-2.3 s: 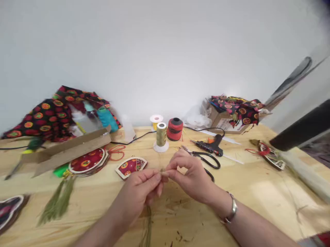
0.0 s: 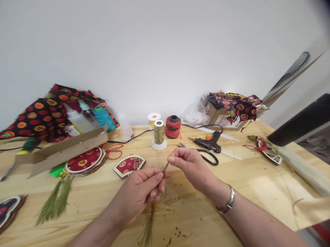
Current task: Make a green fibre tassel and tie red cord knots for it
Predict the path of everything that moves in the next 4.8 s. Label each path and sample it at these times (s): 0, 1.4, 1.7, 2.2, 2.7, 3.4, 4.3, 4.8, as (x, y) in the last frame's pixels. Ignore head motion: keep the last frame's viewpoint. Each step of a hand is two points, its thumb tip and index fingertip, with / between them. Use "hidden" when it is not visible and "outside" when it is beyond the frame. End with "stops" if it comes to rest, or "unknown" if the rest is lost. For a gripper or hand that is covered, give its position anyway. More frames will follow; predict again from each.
green fibre bundle: (153, 204) (156, 205) (156, 206) (159, 178) (172, 175) (158, 154) (142, 174) (136, 184)
left hand: (164, 173)/(169, 178) (166, 172)/(171, 175) (168, 175)/(170, 183) (159, 166)/(164, 172) (166, 159)/(163, 159) (158, 142)/(155, 147) (131, 166)/(135, 172) (121, 187)/(123, 191)
right hand: (167, 158)/(173, 165) (169, 157)/(172, 163) (168, 159)/(171, 165) (174, 148)/(169, 142) (169, 158)/(167, 176) (171, 158)/(166, 167) (155, 170)/(153, 176) (161, 165)/(160, 171)

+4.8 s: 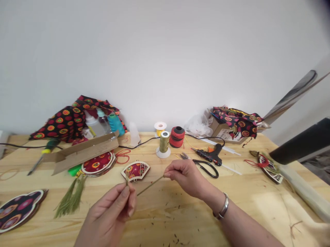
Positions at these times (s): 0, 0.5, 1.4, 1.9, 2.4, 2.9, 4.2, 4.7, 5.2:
green fibre bundle: (144, 189) (145, 213) (150, 214) (146, 218) (160, 183) (159, 183) (160, 186) (154, 177) (154, 178)
black-handled scissors: (202, 165) (202, 165) (202, 165) (202, 165) (196, 166) (199, 169) (182, 194) (199, 199) (202, 199)
left hand: (133, 191)/(134, 194) (130, 196)/(133, 180) (162, 180)/(168, 180) (163, 184)/(166, 186) (161, 182)/(163, 189) (161, 183)/(163, 187) (159, 185)/(163, 187) (152, 178)/(153, 180) (153, 177)/(153, 181)
right hand: (166, 173)/(165, 179) (156, 194)/(154, 204) (163, 185)/(158, 194) (168, 178)/(164, 183) (199, 171)/(196, 169) (207, 181)/(202, 171) (177, 193)/(180, 210) (212, 209)/(208, 207) (194, 165)/(191, 167)

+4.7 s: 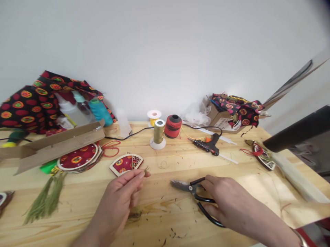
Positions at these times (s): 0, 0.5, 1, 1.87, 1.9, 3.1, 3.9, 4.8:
black-handled scissors: (198, 194) (214, 177) stops
left hand: (145, 173)/(146, 175) (145, 173)/(146, 175) (147, 174)/(149, 177) (145, 173)/(147, 177) (145, 174)/(147, 177) (147, 171)/(149, 173) (147, 173)/(151, 173) (151, 178)/(157, 179)
right hand: (210, 201)/(206, 199) (191, 156)/(188, 159) (214, 167)/(200, 163) (191, 201)/(188, 208) (193, 196)/(190, 205) (146, 175)/(153, 186) (147, 181)/(151, 175) (153, 173)/(159, 178)

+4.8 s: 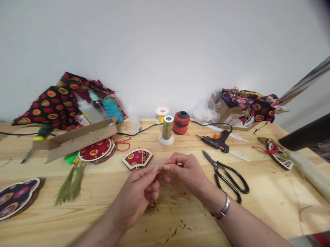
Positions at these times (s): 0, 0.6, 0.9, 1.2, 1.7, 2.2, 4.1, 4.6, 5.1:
green fibre bundle: (159, 169) (163, 171) (161, 169) (155, 204) (161, 166) (161, 167) hidden hidden (118, 198)
left hand: (161, 170)/(168, 172) (166, 172)/(166, 181) (163, 170)/(164, 178) (167, 174)/(166, 184) (163, 172)/(165, 175) (163, 172)/(163, 168) unknown
right hand: (163, 166)/(169, 171) (164, 167)/(166, 172) (165, 166)/(158, 165) (162, 170)/(165, 173) (171, 156)/(165, 157) (169, 172)/(153, 164) (160, 113)/(159, 118) (203, 39)/(197, 48) (198, 174)/(180, 173)

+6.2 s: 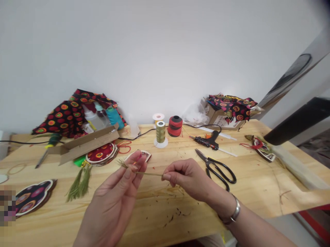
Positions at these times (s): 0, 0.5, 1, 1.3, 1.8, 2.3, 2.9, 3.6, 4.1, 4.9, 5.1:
green fibre bundle: (144, 173) (147, 172) (161, 186) (167, 191) (166, 185) (165, 181) (155, 199) stops
black-handled scissors: (214, 167) (214, 167) (214, 167) (214, 167) (214, 167) (214, 167) (211, 165) (208, 182) (198, 186) (180, 192) (181, 194)
left hand: (132, 166)/(136, 158) (127, 168)/(128, 166) unknown
right hand: (164, 176)/(166, 184) (177, 171)/(181, 180) (172, 183)/(171, 193) (170, 184)/(168, 200) (169, 184)/(173, 192) (171, 170)/(170, 176) (213, 174)/(211, 169) (209, 197)/(202, 186) unknown

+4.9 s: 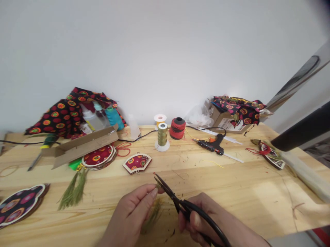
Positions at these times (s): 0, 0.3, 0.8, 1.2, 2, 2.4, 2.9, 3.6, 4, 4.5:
green fibre bundle: (155, 209) (155, 209) (142, 215) (142, 216) (147, 220) (154, 212) (148, 222) (155, 195) (148, 191) (152, 192)
black-handled scissors: (185, 207) (186, 209) (181, 229) (213, 202) (205, 216) (187, 240) (217, 188) (232, 179) stops
left hand: (162, 189)/(166, 192) (160, 189)/(164, 193) (141, 180)/(142, 180) (138, 178)/(140, 178) (143, 180)/(145, 180) (155, 184)/(159, 187) (147, 178)/(149, 182) (164, 159)/(166, 162) (154, 154)/(156, 158) (158, 156)/(161, 160)
right hand: (187, 214)/(183, 232) (187, 218)/(186, 233) outside (221, 213)/(220, 214) (222, 232)/(206, 221) outside/(186, 243) (226, 195)/(219, 191) (173, 155)/(170, 159) (216, 185)/(204, 182) (202, 168)/(198, 166)

